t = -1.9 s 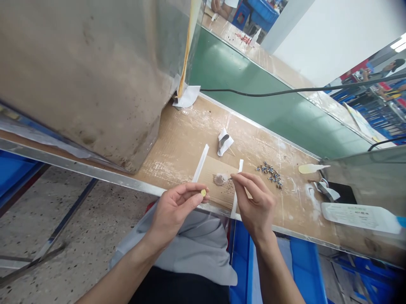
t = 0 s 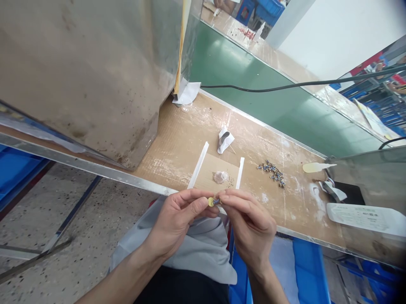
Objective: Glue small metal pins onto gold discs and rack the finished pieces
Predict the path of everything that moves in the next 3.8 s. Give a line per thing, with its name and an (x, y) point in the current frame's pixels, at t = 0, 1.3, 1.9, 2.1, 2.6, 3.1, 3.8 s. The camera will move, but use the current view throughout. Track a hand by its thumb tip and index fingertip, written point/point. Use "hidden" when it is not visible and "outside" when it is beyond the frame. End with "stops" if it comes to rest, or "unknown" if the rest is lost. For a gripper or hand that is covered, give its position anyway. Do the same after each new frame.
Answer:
small gold disc: (211, 202) (214, 206) (218, 212) (222, 213) (243, 222) (273, 256) hidden
small metal pin: (216, 202) (215, 211) (221, 220) (226, 223) (246, 232) hidden hidden
left hand: (212, 199)/(214, 196) (215, 207)/(222, 204) (215, 213)/(220, 197) (218, 216)/(227, 200) (238, 224)/(238, 206) (269, 254)/(252, 232) (256, 245)/(241, 231)
right hand: (224, 202)/(220, 201) (220, 227)/(214, 224) (233, 219)/(231, 211) (230, 216)/(228, 212) (247, 225)/(250, 223) (278, 253)/(272, 250) (273, 233)/(275, 234)

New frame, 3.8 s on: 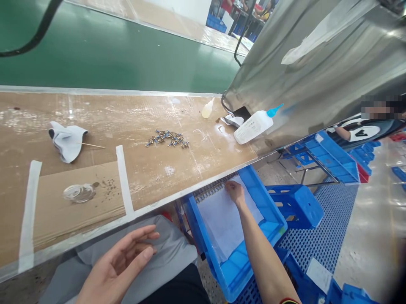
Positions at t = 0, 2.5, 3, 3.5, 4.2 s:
small metal pin: hidden hidden hidden (87, 190) (45, 210)

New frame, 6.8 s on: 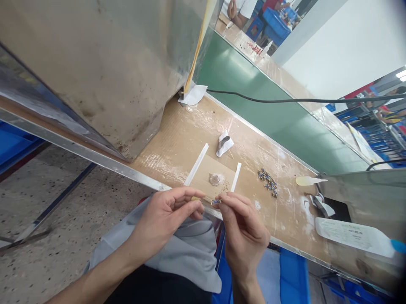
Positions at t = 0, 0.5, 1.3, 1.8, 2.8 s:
small gold disc: (196, 199) (202, 204) (203, 205) (203, 208) (211, 215)
small metal pin: (215, 202) (208, 203) (207, 206) (206, 211) (212, 224)
left hand: (204, 201)/(206, 195) (209, 207)/(214, 196) (208, 210)/(217, 194) (205, 212)/(218, 201) (207, 218)/(215, 221)
right hand: (222, 205)/(221, 201) (217, 208)/(212, 206) (216, 211)/(210, 207) (214, 220)/(208, 215) (219, 219)/(216, 214)

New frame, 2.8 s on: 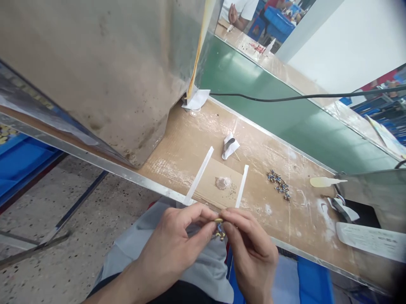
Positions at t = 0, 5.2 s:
right hand: (227, 224)/(223, 219) (267, 193)/(262, 188)

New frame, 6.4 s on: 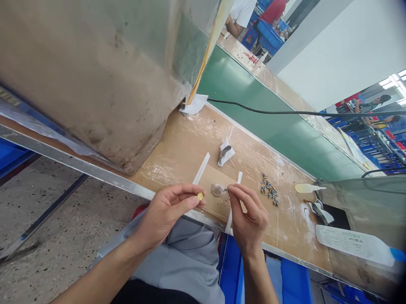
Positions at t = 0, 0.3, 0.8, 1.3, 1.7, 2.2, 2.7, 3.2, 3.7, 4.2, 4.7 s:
small gold disc: (200, 196) (200, 197) (200, 197) (201, 197) (202, 198) (212, 210) (213, 214) (214, 216) (216, 218) stops
small metal pin: (225, 190) (225, 191) (231, 191) (230, 189) (238, 192) (224, 213) (224, 215) (221, 216) (221, 218) stops
left hand: (202, 197)/(203, 191) (202, 198)/(203, 192) (202, 197)/(203, 191) (203, 198)/(204, 192) (204, 199)/(205, 193) (215, 212)/(214, 204) (216, 214)/(217, 207) (218, 212)/(219, 210) (219, 213)/(220, 211) (221, 215)/(220, 214) (222, 217)/(221, 215)
right hand: (233, 193)/(227, 189) (234, 194)/(227, 189) (239, 194)/(233, 190) (238, 192)/(232, 189) (243, 196)/(240, 193) (232, 215)/(231, 211) (230, 218)/(230, 216) (228, 218)/(228, 217) (228, 218)/(227, 218) (228, 222)/(228, 221) (229, 228)/(229, 226)

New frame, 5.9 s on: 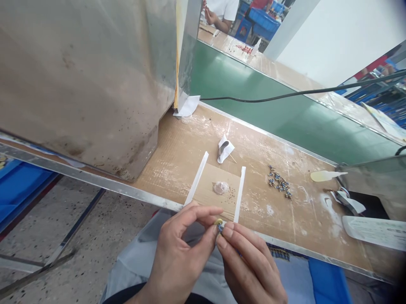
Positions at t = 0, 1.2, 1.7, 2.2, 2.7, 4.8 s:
left hand: (215, 225)/(225, 214) (262, 253)/(247, 224) (264, 264)/(251, 241) (256, 260)/(244, 240) (255, 256)/(247, 243) (17, 109)/(23, 107)
right hand: (226, 246)/(218, 242) (288, 271)/(280, 265) (305, 257)/(302, 259) (295, 251)/(295, 253) (348, 261)/(332, 253) unknown

